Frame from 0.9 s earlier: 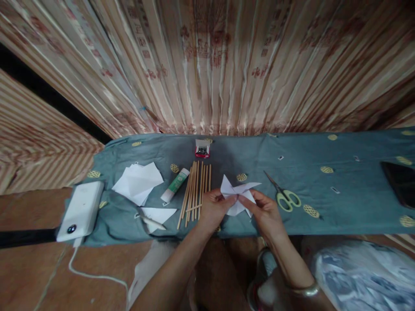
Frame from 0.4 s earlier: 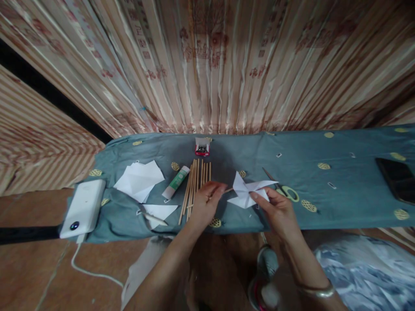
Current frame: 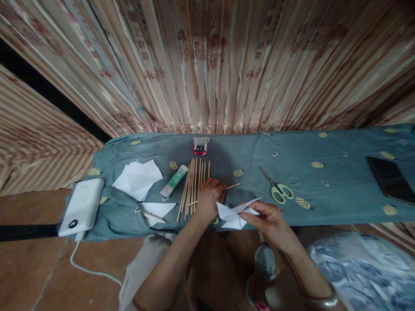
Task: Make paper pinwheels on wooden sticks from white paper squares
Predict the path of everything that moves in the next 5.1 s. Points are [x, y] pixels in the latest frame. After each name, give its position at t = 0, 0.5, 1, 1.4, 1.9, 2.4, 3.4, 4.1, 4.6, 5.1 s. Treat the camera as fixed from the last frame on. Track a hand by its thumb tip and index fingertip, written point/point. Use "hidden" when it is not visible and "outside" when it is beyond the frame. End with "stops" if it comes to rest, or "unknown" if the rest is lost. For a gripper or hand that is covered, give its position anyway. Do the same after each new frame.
white paper pinwheel: [236, 214] [249, 239] [240, 228] [237, 227] [237, 227] [234, 224] [237, 215] stops
wooden stick: [213, 194] [233, 228] [234, 238] [234, 238] [235, 237] hidden [231, 262] [232, 263] stops
left hand: [226, 191]/[228, 190] [240, 223]/[240, 222] [237, 230]/[238, 238] [236, 230]/[240, 239] [235, 231]/[240, 241] [235, 229]/[239, 246] [237, 234]/[239, 232] [236, 233]/[239, 236] stops
right hand: [240, 215]/[236, 211] [258, 240]/[252, 237] [250, 231]/[243, 226] [247, 227]/[240, 217] [247, 225]/[239, 216] [243, 216]/[239, 215] [238, 213]/[241, 215] stops

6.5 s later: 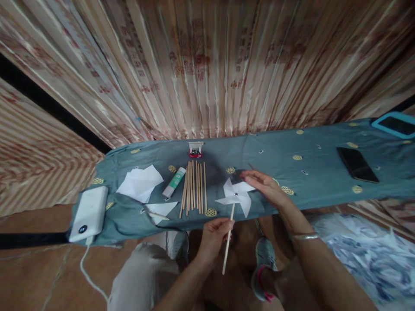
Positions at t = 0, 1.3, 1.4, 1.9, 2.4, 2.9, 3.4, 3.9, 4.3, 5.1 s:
white paper pinwheel: [236, 195] [236, 203] [236, 202] [236, 203] [237, 201] [237, 202] [237, 200] [239, 195] [242, 175] [238, 161]
wooden stick: [230, 234] [235, 239] [236, 238] [238, 238] [240, 237] [240, 237] [237, 237] [232, 227] [231, 205] [231, 192]
metal thumbtack: [236, 194] [237, 201] [236, 200] hidden hidden hidden [237, 199] [239, 195] [242, 175] [238, 161]
left hand: [236, 222]/[235, 225] [239, 225]/[240, 227] [239, 225]/[240, 227] [241, 225]/[241, 227] [244, 225]/[243, 226] [244, 226]/[243, 227] [241, 226]/[240, 225] [236, 220]/[237, 219] [237, 200]/[237, 199] [238, 184]/[233, 183]
right hand: [245, 178]/[240, 174] [238, 202]/[241, 197] [238, 202]/[241, 197] [238, 201]/[240, 196] [239, 201]/[238, 194] [239, 200]/[240, 195] [237, 194]/[238, 189] [255, 182]/[249, 175] [262, 174]/[255, 170] [248, 171]/[245, 165]

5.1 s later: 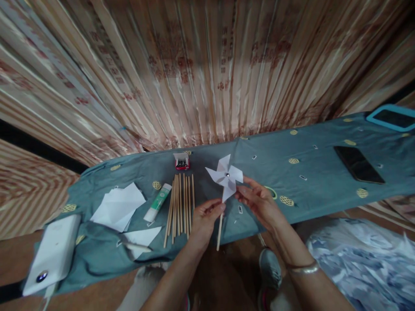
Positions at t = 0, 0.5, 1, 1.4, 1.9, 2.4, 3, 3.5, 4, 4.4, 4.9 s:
white paper pinwheel: [228, 175] [231, 178] [241, 186] [236, 181] [235, 179] [235, 182] [230, 193] [225, 196] [222, 195] stops
wooden stick: [222, 213] [220, 213] [219, 208] [219, 199] [217, 195] [213, 197] hidden hidden hidden hidden hidden
metal thumbtack: [228, 175] [231, 178] hidden hidden hidden [235, 182] [230, 195] [226, 195] [222, 196] stops
left hand: [228, 204]/[224, 201] [228, 206]/[225, 203] [230, 208]/[228, 207] [223, 198]/[225, 200] [219, 194]/[224, 194] [219, 195]/[224, 193] [235, 199]/[230, 193] [229, 200]/[225, 200] [223, 197]/[221, 194] stops
right hand: [239, 189]/[236, 179] [248, 183]/[241, 181] [242, 186]/[239, 180] [237, 179]/[236, 179] [237, 177]/[236, 175] [237, 181]/[235, 178] [232, 196]/[233, 191] [226, 198]/[225, 194] unknown

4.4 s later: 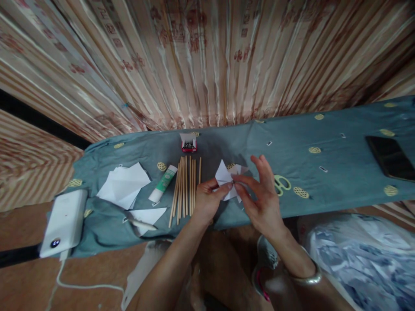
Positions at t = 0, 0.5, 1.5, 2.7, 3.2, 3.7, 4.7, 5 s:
white paper pinwheel: [230, 181] [230, 181] [239, 185] [239, 189] [235, 186] [221, 180] [229, 186] [229, 186]
wooden stick: hidden hidden hidden [225, 191] [224, 189] [217, 187] [218, 190] [218, 191]
metal thumbtack: [233, 181] [232, 185] hidden hidden hidden hidden [231, 189] [231, 190]
left hand: [235, 184]/[232, 181] [232, 184]/[230, 180] [236, 190]/[235, 193] [242, 191]/[239, 187] [236, 188]/[234, 184] [222, 183]/[218, 178] [232, 188]/[231, 185] [230, 190]/[231, 186]
right hand: [241, 186]/[235, 180] [238, 188]/[236, 189] [250, 180]/[252, 189] [241, 187]/[247, 190] [252, 180]/[255, 184] [260, 183]/[255, 183] [236, 192]/[232, 190] [235, 192]/[233, 191]

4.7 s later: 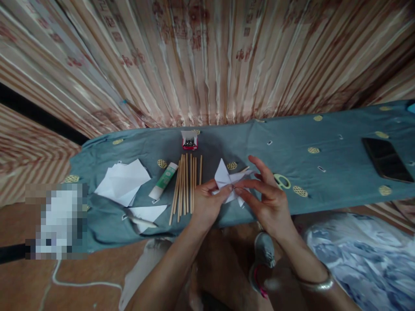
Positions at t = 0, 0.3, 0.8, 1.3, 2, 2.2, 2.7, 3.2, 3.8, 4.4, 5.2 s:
left hand: [235, 185]/[233, 182] [232, 187]/[232, 183] [233, 187]/[233, 183] [235, 187]/[233, 183] [232, 188]/[232, 191] [233, 188]/[233, 191] [232, 188]/[231, 188] [237, 192]/[237, 190] [238, 190]/[236, 190] [235, 189]/[233, 192] [235, 189]/[234, 188]
right hand: [238, 189]/[234, 188] [237, 189]/[235, 188] [239, 189]/[236, 189] [239, 190]/[237, 189] [236, 189]/[236, 191] [236, 189]/[235, 190] [236, 189]/[242, 180] [239, 192]/[245, 165] [238, 191]/[244, 168] [237, 189]/[243, 169] [236, 190]/[241, 170]

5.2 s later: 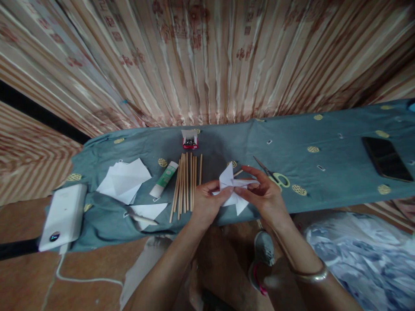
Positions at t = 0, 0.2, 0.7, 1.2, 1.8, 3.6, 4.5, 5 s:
white paper pinwheel: [234, 187] [234, 187] [236, 187] [262, 174] [303, 183] [232, 221] stops
wooden stick: [220, 187] [219, 187] [221, 187] [227, 180] [239, 185] [231, 230] stops
left hand: [235, 188]/[233, 186] [236, 188]/[233, 187] [239, 188]/[235, 185] [235, 175]/[239, 173] [247, 183]/[245, 182] [232, 227]/[233, 230] [233, 234]/[233, 236] [233, 228]/[233, 230]
right hand: [236, 189]/[241, 169] [236, 189]/[241, 168] [239, 188]/[244, 169] [266, 174]/[274, 159] [307, 181]/[304, 161] [235, 221]/[233, 197] [235, 216]/[233, 193] [239, 211]/[234, 195]

